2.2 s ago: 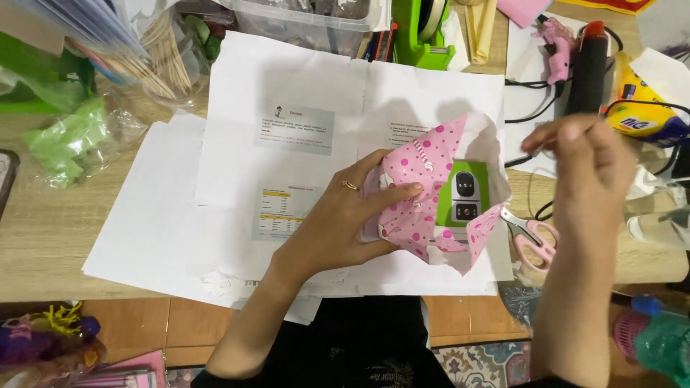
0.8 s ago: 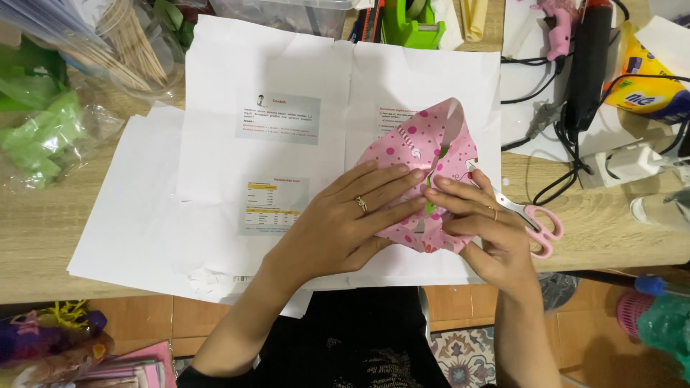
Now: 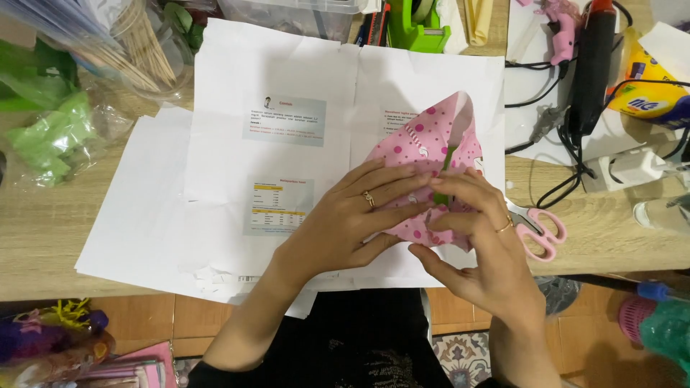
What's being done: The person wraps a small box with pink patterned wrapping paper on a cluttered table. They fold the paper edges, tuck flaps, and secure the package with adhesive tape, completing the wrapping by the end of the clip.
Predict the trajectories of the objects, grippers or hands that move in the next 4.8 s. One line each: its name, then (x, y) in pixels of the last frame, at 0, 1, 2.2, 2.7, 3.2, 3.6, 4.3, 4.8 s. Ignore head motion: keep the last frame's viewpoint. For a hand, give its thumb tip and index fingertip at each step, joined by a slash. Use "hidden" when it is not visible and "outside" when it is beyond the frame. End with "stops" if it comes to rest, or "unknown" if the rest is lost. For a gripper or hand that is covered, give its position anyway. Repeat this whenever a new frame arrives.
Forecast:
small box in pink patterned wrapping paper: (427, 178) (435, 174) (434, 170) (433, 167) (436, 167) (429, 167) (427, 176) (435, 162)
left hand: (409, 226)/(432, 199) (412, 234)/(432, 206) (416, 204)/(416, 200) (421, 194)/(421, 178) (411, 189)/(417, 170) (437, 235)/(461, 204) (445, 233)/(456, 196) (394, 202)/(434, 177)
right hand: (413, 245)/(434, 227) (472, 270)/(531, 198) (452, 198)/(465, 194) (448, 192)/(461, 191) (457, 184)/(487, 159) (450, 184)/(476, 137) (469, 216)/(490, 142) (436, 217)/(469, 177)

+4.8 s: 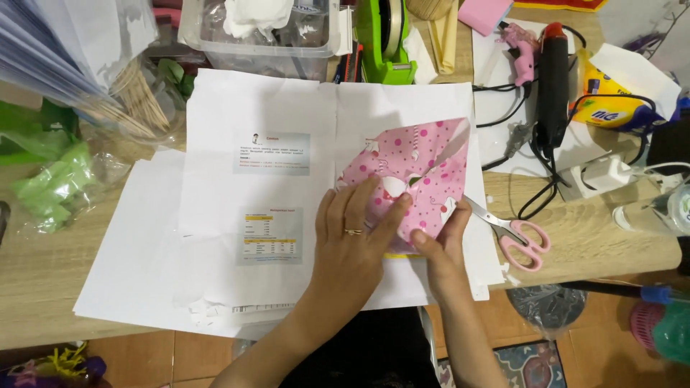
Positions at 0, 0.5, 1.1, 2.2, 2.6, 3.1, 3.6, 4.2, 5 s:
small box in pink patterned wrapping paper: (408, 183) (401, 202) (402, 203) (395, 201) (388, 200) (384, 195) (384, 198) (396, 198) (410, 208)
left hand: (372, 223)/(404, 197) (390, 234)/(374, 190) (371, 231)/(376, 193) (366, 229)/(345, 166) (370, 232)/(349, 166) (364, 231)/(365, 182) (371, 227)/(368, 174) (376, 227)/(370, 176) (377, 207)/(373, 181)
right hand: (414, 234)/(443, 195) (486, 146)/(472, 160) (403, 58)/(412, 37) (475, 115)/(475, 117) (380, 192)/(384, 201) (382, 189)/(383, 197) (396, 202)/(402, 190) (394, 210)/(405, 205) (403, 259)/(422, 260)

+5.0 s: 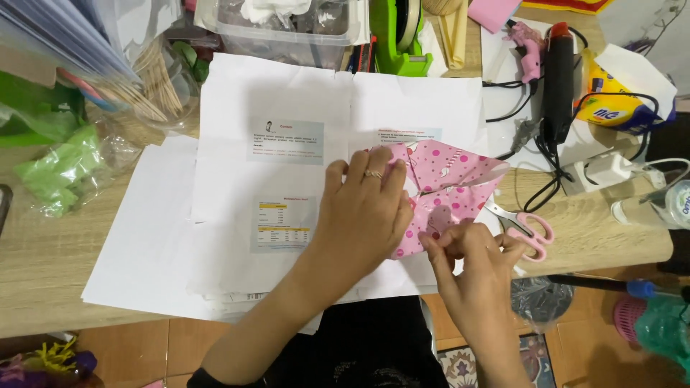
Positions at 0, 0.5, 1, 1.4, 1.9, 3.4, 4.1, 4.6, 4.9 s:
small box in pink patterned wrapping paper: (433, 194) (423, 190) (413, 189) (410, 192) (409, 191) (410, 194) (409, 203) stops
left hand: (402, 192)/(399, 167) (386, 151)/(377, 144) (377, 165)/(366, 144) (402, 179)/(407, 169) (405, 186)/(410, 173) (402, 183)/(411, 182) (403, 181)/(395, 191) (408, 185)/(410, 190) (407, 183)/(387, 191)
right hand: (424, 244)/(443, 245) (450, 227)/(462, 190) (447, 180)/(432, 151) (436, 182)/(429, 182) (420, 166)/(422, 172) (444, 151)/(442, 148) (396, 154)/(405, 165) (442, 141)/(439, 145) (465, 127)/(463, 124)

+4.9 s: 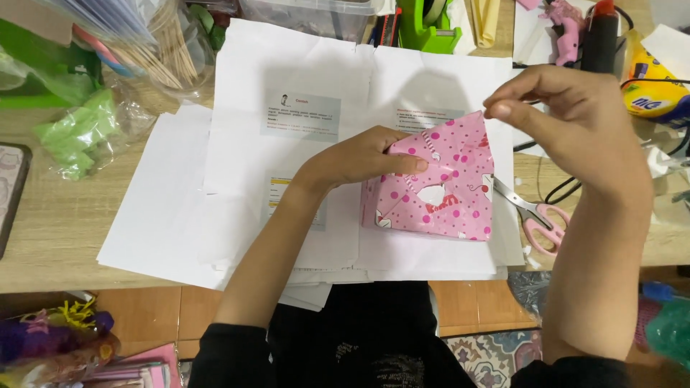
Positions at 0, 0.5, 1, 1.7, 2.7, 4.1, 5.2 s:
small box in pink patterned wrapping paper: (431, 185) (429, 194) (428, 201) (433, 194) stops
left hand: (426, 165)/(404, 173) (426, 165)/(442, 166) (414, 177)/(430, 168) (443, 232)/(434, 176) (437, 222)/(434, 211) stops
right hand: (494, 107)/(492, 105) (455, 162)/(441, 143) (447, 198)/(428, 186) (447, 206)/(432, 202) (499, 209)/(474, 208) (444, 52)/(454, 66) (458, 62)/(460, 66)

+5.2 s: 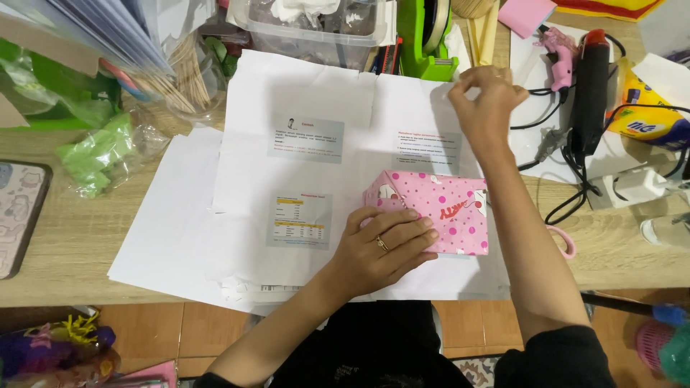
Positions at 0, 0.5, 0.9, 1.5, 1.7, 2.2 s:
left hand: (437, 248)/(434, 235) (439, 248)/(431, 237) (441, 249)/(434, 231) (439, 249)/(419, 244) (438, 249)/(416, 243) (439, 252)/(410, 244)
right hand: (456, 88)/(458, 93) (449, 230)/(447, 242) (429, 228)/(446, 244) (426, 225)/(446, 235) (431, 228)/(459, 237) (436, 232)/(475, 243)

